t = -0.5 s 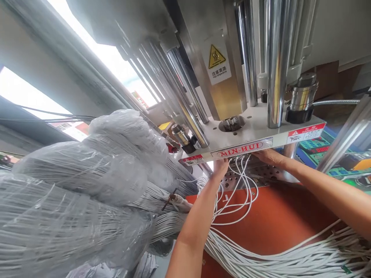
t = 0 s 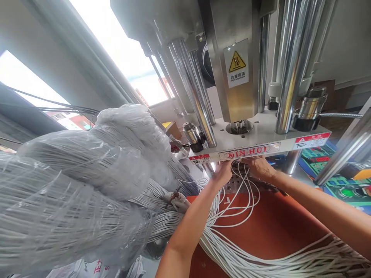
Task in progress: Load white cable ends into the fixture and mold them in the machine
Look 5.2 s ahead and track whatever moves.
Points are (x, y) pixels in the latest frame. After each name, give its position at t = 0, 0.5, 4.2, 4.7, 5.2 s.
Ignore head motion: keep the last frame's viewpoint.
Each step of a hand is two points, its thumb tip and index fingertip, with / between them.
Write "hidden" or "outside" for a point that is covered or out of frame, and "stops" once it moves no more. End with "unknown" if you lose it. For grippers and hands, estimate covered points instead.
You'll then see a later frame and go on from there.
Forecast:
small bunch of white cables: hidden hidden (303, 240) (294, 250) (308, 274)
left hand: (230, 167)/(238, 160) (237, 169)/(244, 157) (279, 250)/(274, 256) (269, 257)/(262, 265) unknown
right hand: (250, 165)/(241, 162) (269, 162)/(257, 155) unknown

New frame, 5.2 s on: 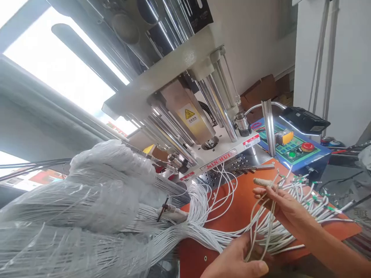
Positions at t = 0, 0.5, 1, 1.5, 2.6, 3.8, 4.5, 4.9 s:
metal fixture bar: (257, 168) (257, 168) (257, 168) (247, 167) (256, 182) stops
small bunch of white cables: (262, 220) (262, 237) (260, 243) (249, 235) (255, 242) (253, 236) stops
right hand: (266, 188)/(255, 184) (280, 180)/(270, 163) (264, 183)/(250, 176) (260, 168)/(255, 169) (265, 197)/(263, 192) (261, 197)/(262, 190) stops

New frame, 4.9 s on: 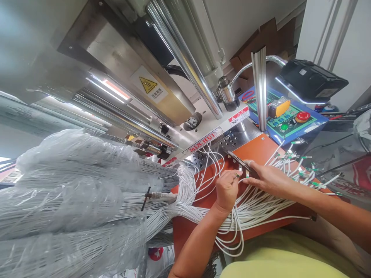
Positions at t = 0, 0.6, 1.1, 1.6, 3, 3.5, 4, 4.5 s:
small bunch of white cables: (237, 218) (237, 217) (234, 210) (233, 209) (234, 206) stops
left hand: (238, 176)/(245, 173) (239, 173)/(244, 171) (232, 171)/(233, 167) (220, 168)/(220, 163) (233, 167)/(236, 165) (224, 160)/(224, 155) (228, 162)/(229, 162) (228, 161)/(229, 160)
right hand: (244, 178)/(247, 171) (244, 178)/(248, 172) (244, 178)/(244, 168) (244, 178)/(243, 165) stops

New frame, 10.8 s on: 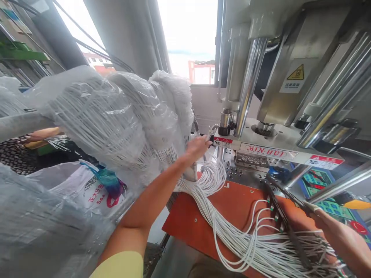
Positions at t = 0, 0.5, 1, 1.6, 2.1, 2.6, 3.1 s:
metal fixture bar: (273, 183) (280, 189) (287, 196) stops
metal fixture bar: (288, 228) (294, 227) (286, 229) (276, 212) (277, 211) (274, 207) (277, 208)
small bunch of white cables: (252, 232) (269, 238) (261, 239) (260, 237) (259, 237) (261, 235) (264, 235)
left hand: (211, 143)/(207, 145) (269, 201)/(274, 192) (268, 203)/(277, 200) (265, 200)/(273, 197) (263, 199)/(266, 196) (264, 199)/(266, 202) (263, 198)/(273, 187)

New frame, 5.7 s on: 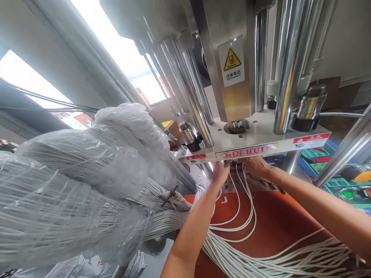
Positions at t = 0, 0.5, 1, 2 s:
metal fixture bar: (239, 165) (247, 164) (255, 164) hidden
left hand: (230, 163)/(228, 159) (228, 167)/(233, 164) (251, 169)/(250, 161) (247, 168)/(247, 163)

